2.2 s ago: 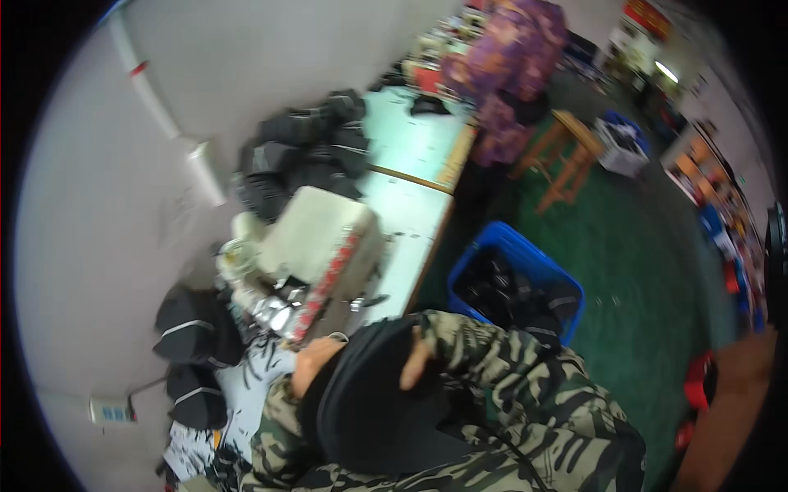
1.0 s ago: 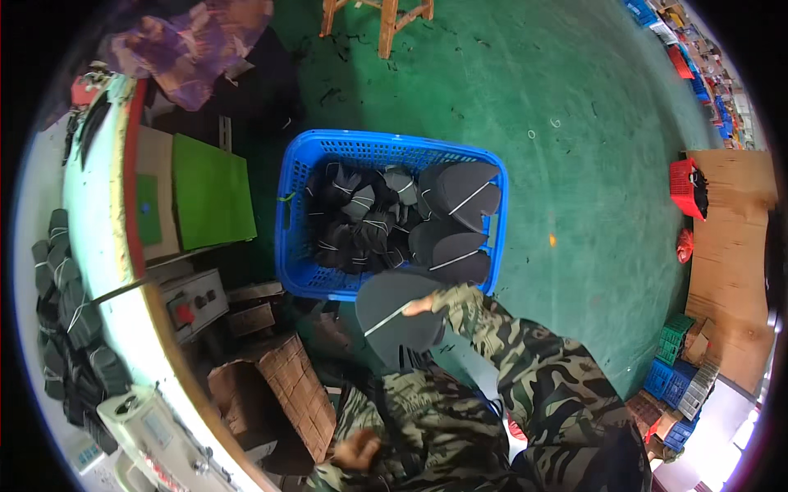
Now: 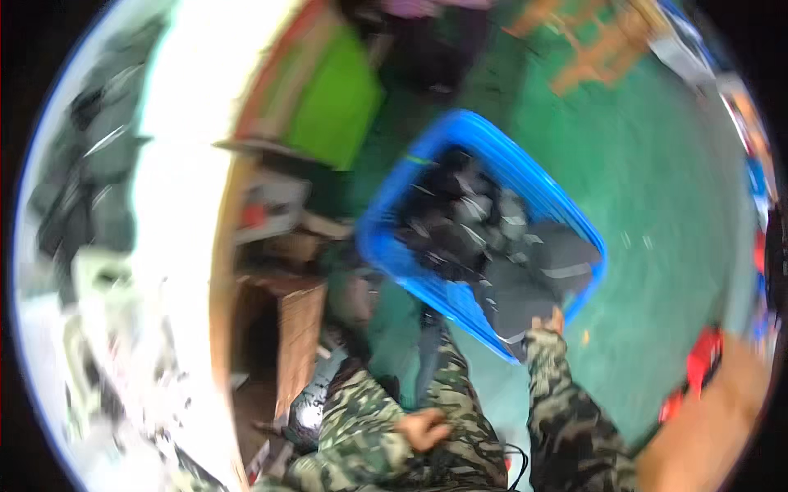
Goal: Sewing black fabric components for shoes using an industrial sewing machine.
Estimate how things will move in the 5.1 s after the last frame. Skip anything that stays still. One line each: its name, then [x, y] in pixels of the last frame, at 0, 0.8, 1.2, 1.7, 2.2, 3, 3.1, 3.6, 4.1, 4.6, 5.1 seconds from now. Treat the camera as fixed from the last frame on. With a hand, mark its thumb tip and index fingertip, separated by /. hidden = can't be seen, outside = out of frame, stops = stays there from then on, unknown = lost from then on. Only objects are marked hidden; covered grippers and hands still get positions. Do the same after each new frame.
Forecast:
tied bundle of black fabric pieces: [515, 299] hidden hidden hidden hidden [513, 381] stops
stack of black fabric shoe pieces: [135, 442] [135, 442] [146, 430] [124, 446] outside outside outside [162, 481] hidden hidden outside
white elastic band: [128, 449] [128, 449] [143, 429] [119, 445] outside outside outside outside outside [132, 486] [69, 415]
left hand: [442, 432]/[438, 419] [168, 420]/[171, 411] [155, 432]/[174, 430] [136, 431]/[143, 426] outside/[171, 480] [210, 426]/[179, 410] [246, 462]/[221, 444] [224, 450]/[217, 444] [127, 451]/[135, 460] [130, 465]/[134, 467] [71, 410]/[72, 406]
right hand: [525, 309]/[530, 303] outside outside outside [171, 484]/[163, 452] outside/[223, 479] [234, 463]/[240, 440] [240, 442]/[258, 386] outside/[189, 455] outside/[168, 491] [222, 473]/[225, 420]

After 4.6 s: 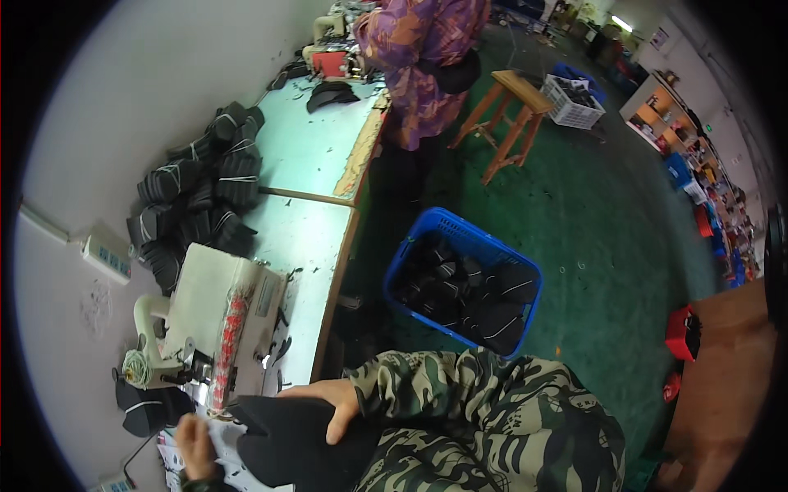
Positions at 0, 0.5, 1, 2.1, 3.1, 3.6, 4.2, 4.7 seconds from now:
stack of black fabric shoe pieces: [299, 440] [300, 396] [288, 383] [269, 408] [287, 419] [292, 419] [289, 430] [288, 430]
white elastic band: [218, 422] [125, 373] hidden hidden hidden hidden hidden hidden
left hand: [204, 423]/[206, 430] [123, 376]/[126, 375] [149, 394]/[141, 382] [306, 411]/[290, 412] [282, 419]/[278, 415] outside [280, 432]/[269, 422] [278, 430]/[264, 421]
right hand: [335, 442]/[279, 404] [322, 403]/[315, 379] [308, 401]/[316, 377] [320, 429]/[323, 394] [318, 400]/[326, 375] [314, 403]/[321, 375] [317, 416]/[319, 383] [316, 418]/[319, 384]

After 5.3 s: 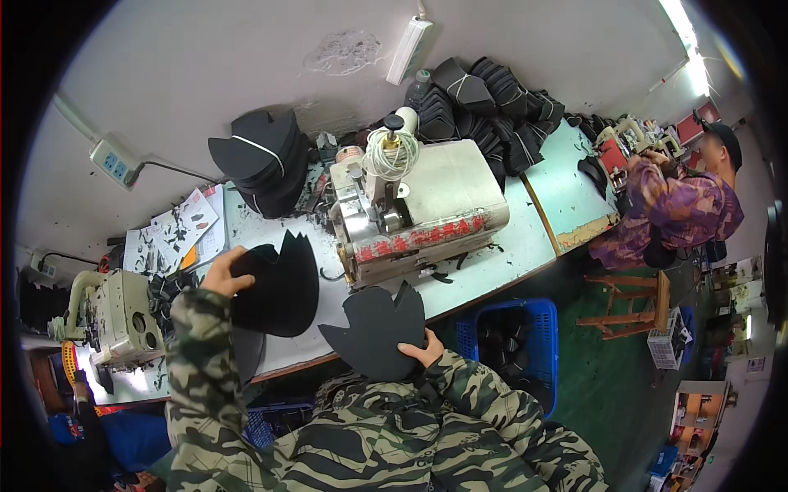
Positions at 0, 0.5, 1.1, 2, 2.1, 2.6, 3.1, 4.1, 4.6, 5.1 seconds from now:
stack of black fabric shoe pieces: [378, 332] [376, 315] [384, 330] [384, 333] [388, 332] [386, 332] [375, 334] [382, 322] [376, 334] [380, 336]
small pile of black fabric pieces: [248, 354] [248, 354] [248, 354] [248, 354] [248, 354] [248, 354] [248, 354] [248, 354] [226, 345] [233, 357]
left hand: [247, 280]/[252, 259] [397, 327]/[381, 325] [391, 325]/[383, 324] [355, 319]/[354, 298] [360, 324]/[362, 304] [366, 325]/[373, 314] [239, 282]/[232, 261] [388, 324]/[374, 327] [196, 348]/[199, 338] [339, 326]/[330, 309]
right hand: [404, 343]/[417, 328] [385, 359]/[409, 318] [398, 339]/[413, 325] [404, 339]/[417, 325] [404, 339]/[418, 325] [403, 341]/[414, 325] [401, 341]/[411, 332] [391, 340]/[410, 321] [401, 338]/[410, 324] [405, 343]/[416, 324]

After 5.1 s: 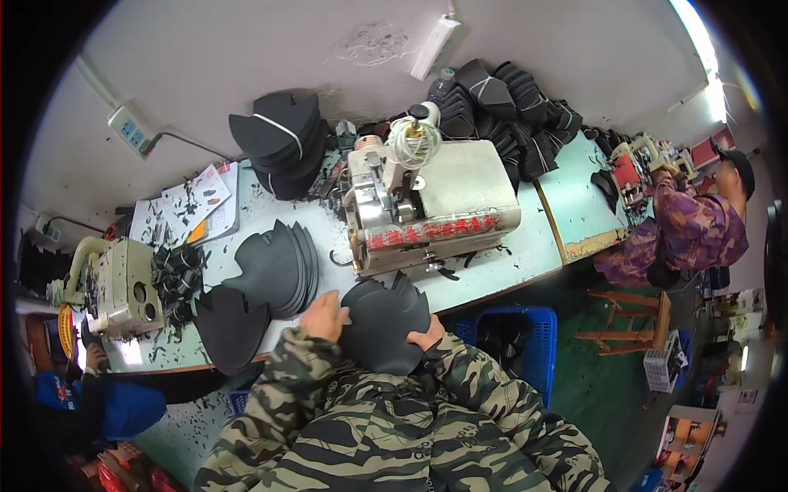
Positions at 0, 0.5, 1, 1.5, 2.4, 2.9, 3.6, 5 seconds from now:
stack of black fabric shoe pieces: [383, 326] [386, 324] [380, 325] [379, 317] [380, 328] [386, 328] [374, 324] [360, 311]
left hand: [343, 312]/[336, 294] [377, 324]/[373, 303] [252, 253]/[249, 240] [374, 307]/[368, 310] [204, 335]/[187, 323] [363, 320]/[361, 303] [242, 266]/[245, 252] [371, 318]/[366, 324]
right hand: [408, 335]/[420, 318] [404, 335]/[413, 321] [407, 333]/[420, 327] [381, 334]/[397, 314] [410, 335]/[409, 324] [408, 335]/[411, 328] [412, 323]/[404, 323] [376, 312]/[394, 322]

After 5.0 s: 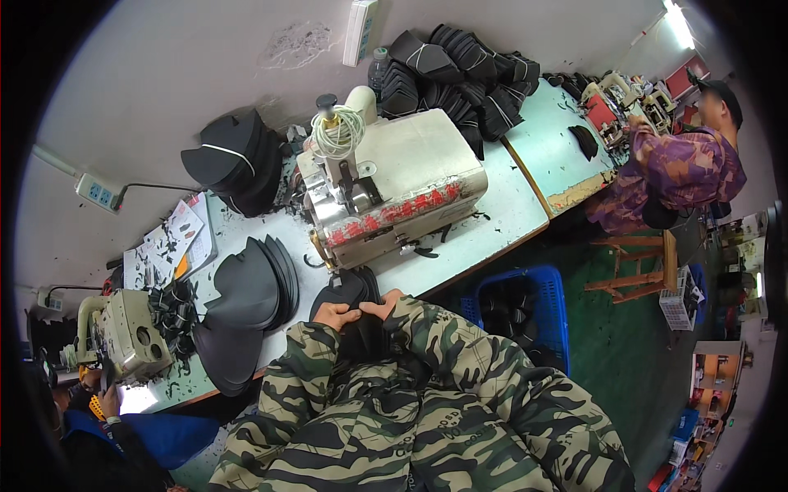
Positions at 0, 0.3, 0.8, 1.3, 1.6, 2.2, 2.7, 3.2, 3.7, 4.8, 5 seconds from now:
stack of black fabric shoe pieces: [351, 307] [362, 305] [285, 294] [203, 289] [183, 279] [203, 299] [220, 302] [243, 277] [332, 195] stops
black fabric shoe piece: hidden hidden hidden hidden hidden hidden hidden hidden hidden [293, 278] [342, 294]
left hand: [358, 312]/[355, 319] [363, 314]/[351, 318] [201, 358]/[201, 354] [229, 357]/[214, 360] [232, 353]/[211, 352] [256, 327]/[252, 328] [290, 284]/[287, 262] [297, 284]/[296, 244] [231, 348]/[251, 352] [277, 253]/[272, 245] [330, 261]/[334, 251]
right hand: [363, 305]/[385, 312] [372, 315]/[384, 305] [361, 298]/[357, 287] [286, 273]/[312, 252] [276, 275]/[289, 257] [312, 303]/[320, 291] [306, 304]/[341, 283] [316, 288]/[329, 269] [405, 290]/[410, 266] [389, 275]/[389, 257] [385, 297]/[376, 256]

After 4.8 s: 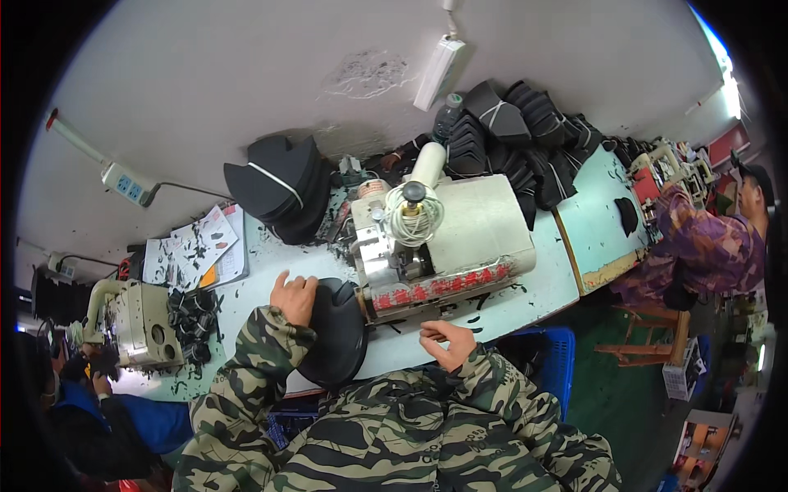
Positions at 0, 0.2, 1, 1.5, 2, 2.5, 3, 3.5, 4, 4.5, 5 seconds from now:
black fabric shoe piece: [329, 327] [378, 357] [408, 313] [494, 239] [494, 239] [494, 239] hidden hidden hidden hidden hidden
black fabric shoe piece: hidden hidden hidden [330, 328] [409, 330] [403, 321] [496, 238] [496, 238] [496, 238] hidden hidden
black fabric shoe piece: hidden hidden hidden hidden hidden hidden [325, 328] [340, 334] [400, 317] [502, 238] [499, 243]
round machine adjustment knob: [415, 191] [415, 191] [415, 191] [415, 191] [415, 191] [415, 191] [415, 191] [399, 192] stops
left hand: [313, 295]/[310, 286] [373, 327]/[377, 317] [370, 260]/[365, 264] [305, 304]/[298, 291] [377, 300]/[377, 303] [387, 273]/[381, 282] [304, 311]/[299, 294] [346, 347]/[345, 338] [375, 279]/[366, 282] [313, 284]/[304, 272] [331, 327]/[334, 316]
right hand: [424, 343]/[426, 324] [417, 365]/[415, 322] [425, 330]/[412, 331] [441, 333]/[445, 307] [432, 323]/[425, 315] [422, 341]/[411, 346] [451, 281]/[467, 245] [387, 205]/[396, 181] [425, 310]/[421, 305] [520, 278]/[517, 256] [424, 344]/[420, 320]

